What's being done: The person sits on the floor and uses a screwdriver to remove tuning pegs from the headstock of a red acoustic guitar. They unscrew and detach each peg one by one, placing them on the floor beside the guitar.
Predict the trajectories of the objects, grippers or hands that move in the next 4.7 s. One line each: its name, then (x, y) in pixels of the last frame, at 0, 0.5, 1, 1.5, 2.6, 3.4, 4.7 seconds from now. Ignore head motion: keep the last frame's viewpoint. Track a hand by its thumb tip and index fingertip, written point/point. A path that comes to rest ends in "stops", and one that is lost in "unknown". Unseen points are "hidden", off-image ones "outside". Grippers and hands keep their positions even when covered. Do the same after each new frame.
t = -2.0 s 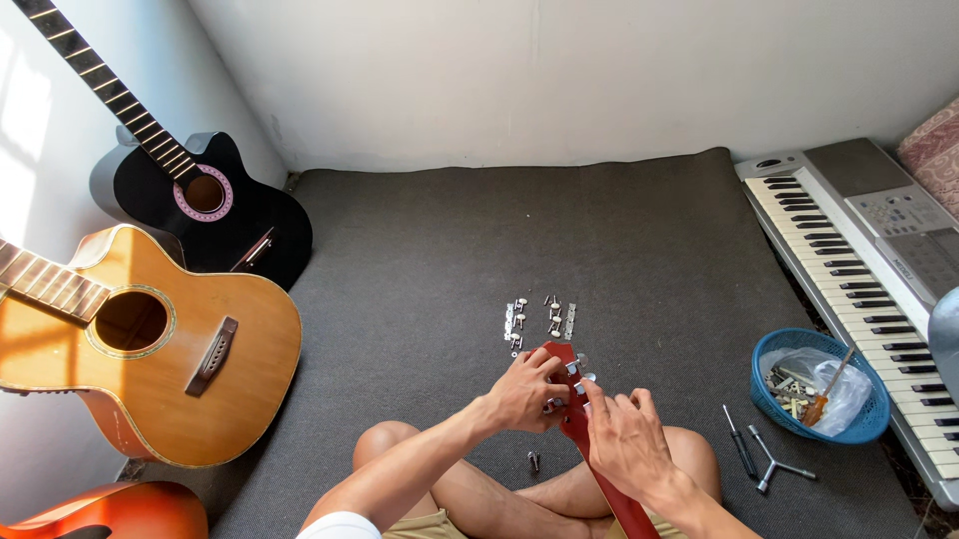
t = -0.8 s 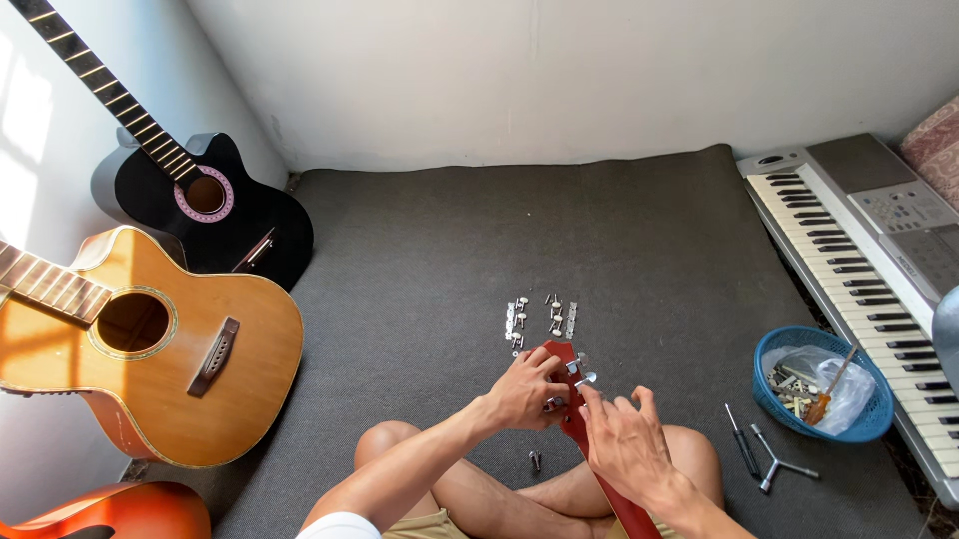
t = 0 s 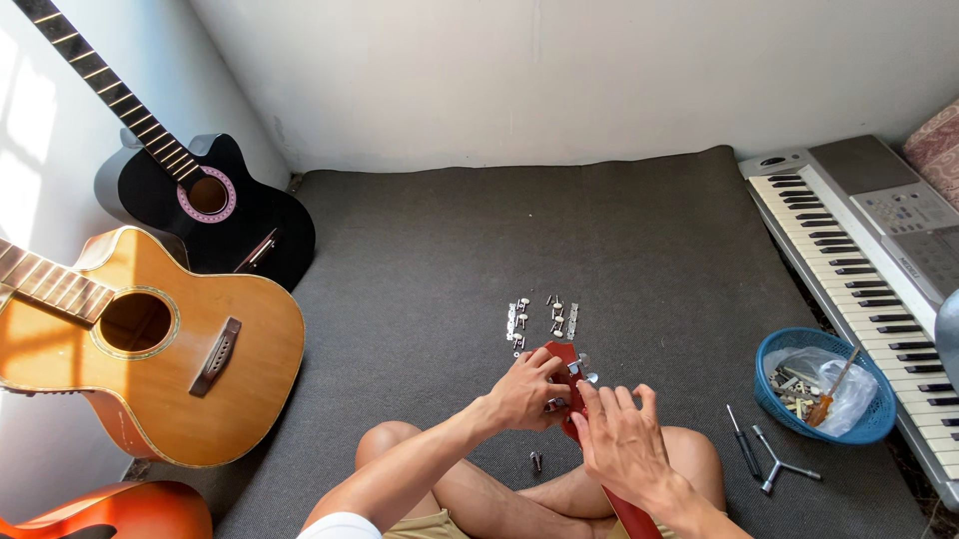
right hand: (575, 415)/(581, 384) (593, 427)/(576, 383) (586, 413)/(581, 385) (580, 410)/(581, 381) (592, 426)/(575, 385) (596, 419)/(582, 383) (579, 412)/(581, 383)

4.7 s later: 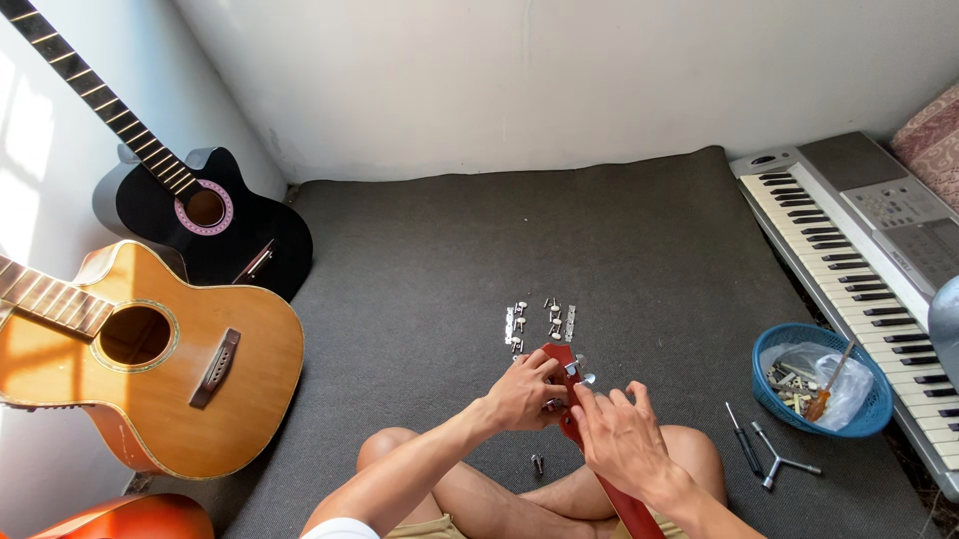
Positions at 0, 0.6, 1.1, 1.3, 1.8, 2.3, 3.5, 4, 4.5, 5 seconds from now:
small red-handled screwdriver: hidden hidden hidden hidden hidden hidden hidden (583, 413) (654, 407) (680, 393)
right hand: (576, 412)/(577, 384) (581, 407)/(580, 383) (574, 415)/(570, 376) (598, 421)/(570, 375) (596, 416)/(576, 374) (580, 407)/(579, 371) (595, 417)/(575, 374) (604, 422)/(586, 399) (683, 408)/(663, 400) (681, 420)/(667, 401)

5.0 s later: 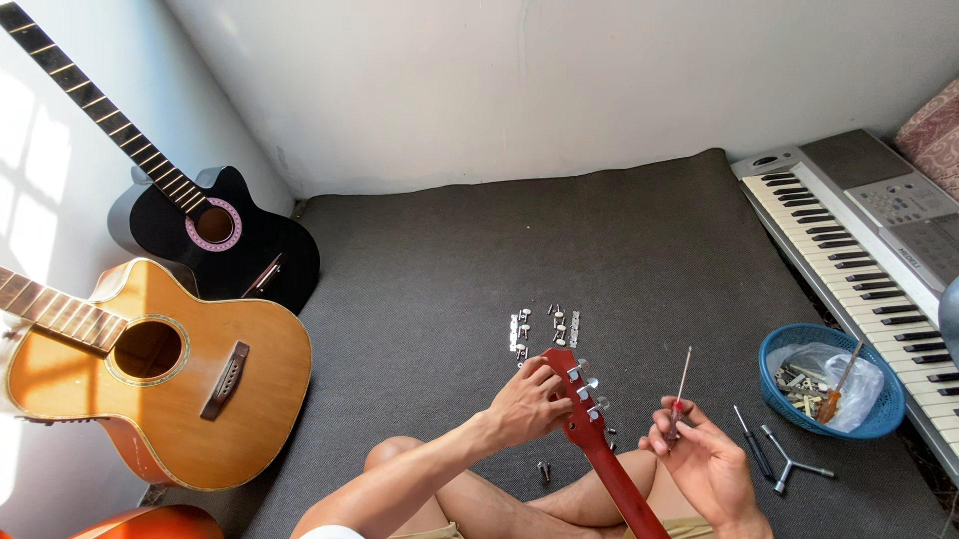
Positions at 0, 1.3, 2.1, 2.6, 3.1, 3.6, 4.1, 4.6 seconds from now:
red acoustic guitar: (629, 503) outside outside outside outside outside outside outside
small red-handled screwdriver: (679, 395) (601, 468) (591, 473) (594, 470) (670, 457) (660, 456) (618, 433) (574, 397)
left hand: (577, 414)/(572, 403) (560, 466)/(558, 461) (551, 487)/(555, 479) (559, 479)/(562, 471) (529, 451)/(529, 449) (536, 455)/(538, 454) (520, 408)/(521, 411) (551, 398)/(544, 377)
right hand: (680, 422)/(666, 404) (563, 473)/(560, 475) (561, 487)/(560, 487) (568, 478)/(574, 478) (640, 452)/(634, 449) (628, 454)/(624, 453) (623, 442)/(614, 427) (573, 397)/(570, 397)

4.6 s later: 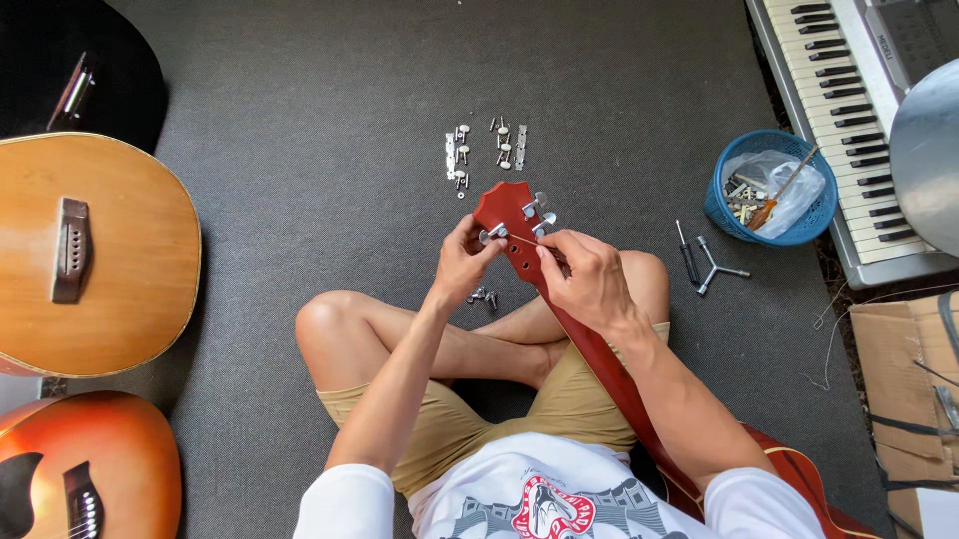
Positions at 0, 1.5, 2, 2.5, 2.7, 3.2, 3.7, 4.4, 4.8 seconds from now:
left hand: (507, 242)/(498, 216) (505, 241)/(498, 226) (504, 231)/(501, 226) (503, 232)/(496, 227) (497, 243)/(483, 199) (504, 239)/(509, 230) (506, 245)/(511, 229) (508, 244)/(514, 223) (508, 241)/(516, 221)
right hand: (542, 247)/(537, 248) (537, 255)/(527, 249) (543, 244)/(533, 235) (531, 247)/(525, 239) (521, 243)/(525, 238) (529, 237)/(527, 220) (518, 244)/(515, 215) (526, 243)/(516, 214) (521, 249)/(509, 202)

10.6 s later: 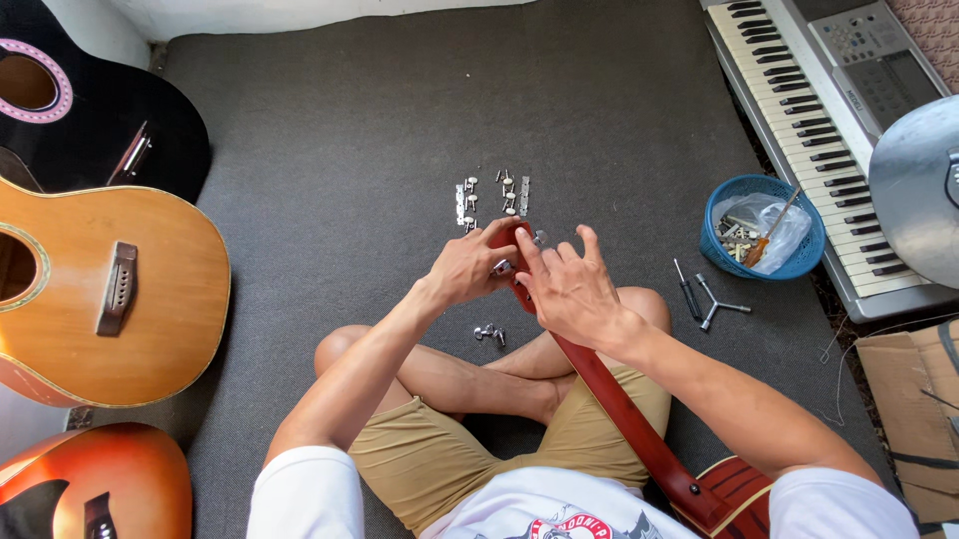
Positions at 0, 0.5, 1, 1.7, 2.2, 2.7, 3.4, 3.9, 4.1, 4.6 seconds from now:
red acoustic guitar: (640, 434) (639, 433) (639, 434) (638, 433) (641, 433) (640, 432) (635, 422) (633, 420) (632, 418) (626, 409)
small red-handled screwdriver: hidden hidden hidden hidden hidden hidden (620, 276) (629, 271) (633, 273) (597, 300)
chrome tuning peg: (502, 266) (502, 266) (502, 267) (503, 267) (503, 266) (505, 271) hidden hidden hidden (485, 286)
left hand: (511, 272)/(512, 263) (510, 271)/(512, 263) (511, 272)/(510, 263) (511, 271)/(511, 262) (508, 272)/(511, 262) (512, 270)/(510, 261) (510, 274)/(507, 262) (511, 281)/(507, 259) (509, 282)/(506, 260) (484, 271)/(486, 274)
right hand: (523, 273)/(518, 230) (530, 277)/(511, 233) (536, 275)/(518, 235) (530, 272)/(517, 224) (531, 269)/(525, 223) (551, 285)/(512, 233) (642, 281)/(630, 254) (644, 284)/(624, 267) (644, 287)/(621, 273) (586, 311)/(584, 311)

